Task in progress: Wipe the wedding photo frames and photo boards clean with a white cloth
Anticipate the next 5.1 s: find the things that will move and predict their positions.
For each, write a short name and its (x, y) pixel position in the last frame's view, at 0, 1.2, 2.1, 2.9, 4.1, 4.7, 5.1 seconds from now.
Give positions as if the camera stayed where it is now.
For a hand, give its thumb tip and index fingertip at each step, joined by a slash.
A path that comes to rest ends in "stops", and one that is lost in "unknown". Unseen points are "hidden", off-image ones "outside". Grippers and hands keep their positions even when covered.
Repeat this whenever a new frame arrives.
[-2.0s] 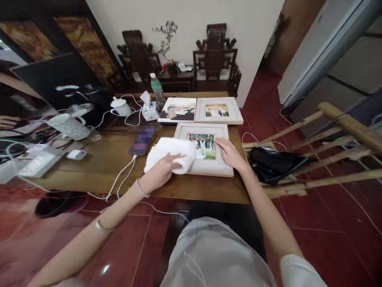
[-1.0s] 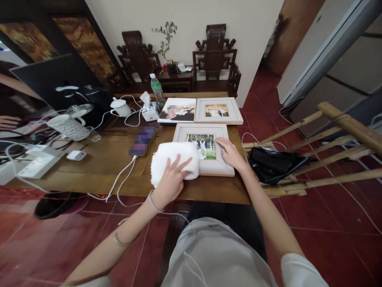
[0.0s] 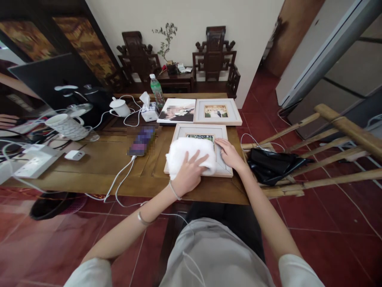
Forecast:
folded white cloth: (191, 156) (203, 127) (168, 150) (182, 136) (191, 155) (193, 131) (196, 156)
left hand: (195, 172)/(207, 171) (207, 137)/(216, 135) (168, 160)/(181, 160) (182, 147)/(193, 145) (196, 168)/(207, 165) (198, 142)/(208, 138) (202, 168)/(213, 166)
right hand: (223, 152)/(212, 140) (223, 151)/(212, 140) (223, 152)/(212, 141) (224, 151)/(212, 141) (223, 152)/(212, 141) (219, 150)/(212, 140) (218, 145)/(213, 138)

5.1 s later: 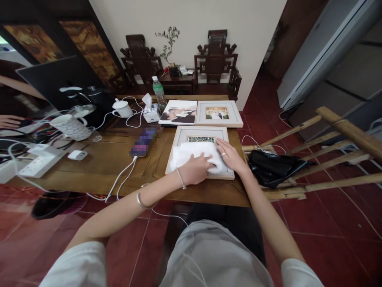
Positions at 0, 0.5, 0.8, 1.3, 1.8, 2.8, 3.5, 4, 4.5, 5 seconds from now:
folded white cloth: (196, 158) (203, 139) (203, 154) (190, 143) (210, 131) (173, 141) (173, 161) (178, 135) (173, 158) (177, 140)
left hand: (203, 170)/(214, 168) (208, 153)/(217, 152) (208, 167)/(217, 170) (200, 151)/(206, 147) (215, 138)/(219, 141) (171, 149)/(185, 146) (167, 178)/(182, 174) (177, 147)/(188, 144) (172, 174)/(184, 170) (180, 151)/(188, 145)
right hand: (218, 146)/(213, 139) (221, 145)/(216, 137) (222, 145)/(217, 137) (220, 150)/(213, 142) (223, 153)/(212, 142) stops

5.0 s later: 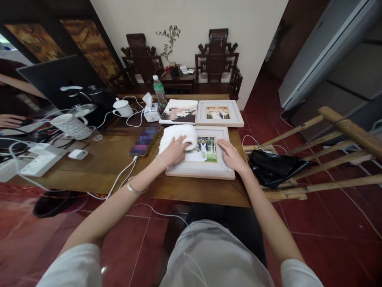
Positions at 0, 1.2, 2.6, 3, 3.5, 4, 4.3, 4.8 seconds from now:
folded white cloth: (178, 140) (192, 160) (189, 148) (194, 135) (197, 155) (198, 141) (202, 149) (202, 158)
left hand: (180, 150)/(189, 145) (202, 175)/(208, 172) (191, 162)/(202, 158) (196, 149)/(207, 146) (203, 170)/(213, 165) (204, 155)/(213, 152) (205, 162)/(216, 159) (203, 174)/(214, 177)
right hand: (225, 153)/(215, 142) (225, 153)/(215, 142) (225, 153)/(214, 141) (224, 153)/(214, 142) (224, 153)/(214, 142) (221, 150)/(214, 140) (221, 145)/(216, 138) (221, 146)/(217, 137)

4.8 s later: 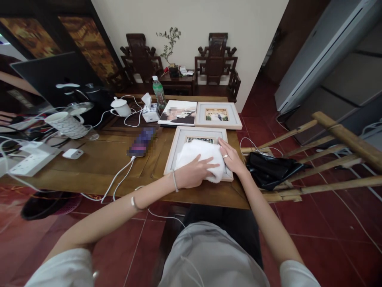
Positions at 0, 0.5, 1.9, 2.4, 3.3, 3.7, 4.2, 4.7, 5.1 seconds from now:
folded white cloth: (201, 159) (210, 132) (177, 132) (174, 151) (175, 152) (184, 164) (185, 164) (199, 130) (207, 129)
left hand: (201, 175)/(212, 178) (214, 139)/(222, 139) (174, 143)/(185, 142) (173, 165)/(185, 163) (173, 168)/(187, 162) (191, 181)/(202, 175) (190, 180)/(197, 178) (199, 142)/(209, 137) (210, 138)/(215, 138)
right hand: (220, 147)/(216, 139) (218, 152)/(212, 146) (223, 156)/(212, 144) stops

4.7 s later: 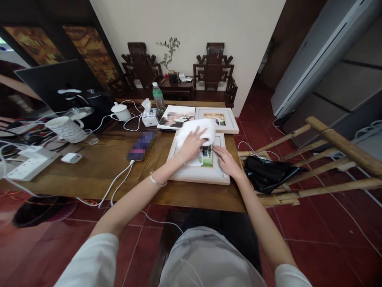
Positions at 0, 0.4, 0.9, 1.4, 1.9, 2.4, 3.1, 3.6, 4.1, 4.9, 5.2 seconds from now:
folded white cloth: (196, 134) (204, 133) (172, 137) (168, 162) (206, 137) (175, 134) (180, 160) (184, 151) (189, 156) (196, 158) (200, 158)
left hand: (196, 146)/(206, 141) (207, 142)/(212, 142) (177, 145)/(182, 145) (169, 174)/(181, 171) (211, 145)/(218, 144) (181, 140)/(186, 142) (181, 175)/(193, 169) (187, 164)/(198, 160) (192, 169)/(204, 163) (199, 173)/(212, 169) (202, 172)/(214, 172)
right hand: (221, 159)/(210, 149) (220, 159)/(209, 148) (221, 160)/(210, 148) (220, 160)/(210, 147) (220, 159)/(210, 148) (220, 159)/(210, 148) (221, 159)/(210, 148) (220, 159)/(210, 148) (220, 159)/(210, 148) (217, 153)/(213, 142) (217, 152)/(213, 144)

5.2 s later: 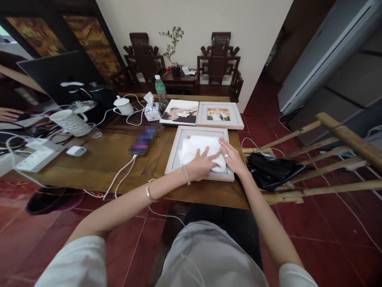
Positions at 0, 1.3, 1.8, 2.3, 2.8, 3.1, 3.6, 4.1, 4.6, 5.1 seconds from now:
folded white cloth: (203, 154) (188, 148) (204, 168) (176, 148) (178, 144) (176, 166) (186, 132) (191, 166) (195, 133) (193, 155)
left hand: (205, 168)/(217, 168) (192, 159)/(201, 161) (215, 184)/(218, 181) (176, 162)/(187, 159) (177, 160)/(188, 157) (172, 187)/(187, 182) (188, 143)/(198, 138) (195, 180)/(209, 177) (199, 144)/(209, 139) (200, 168)/(207, 166)
right hand: (221, 148)/(216, 140) (224, 156)/(213, 144) stops

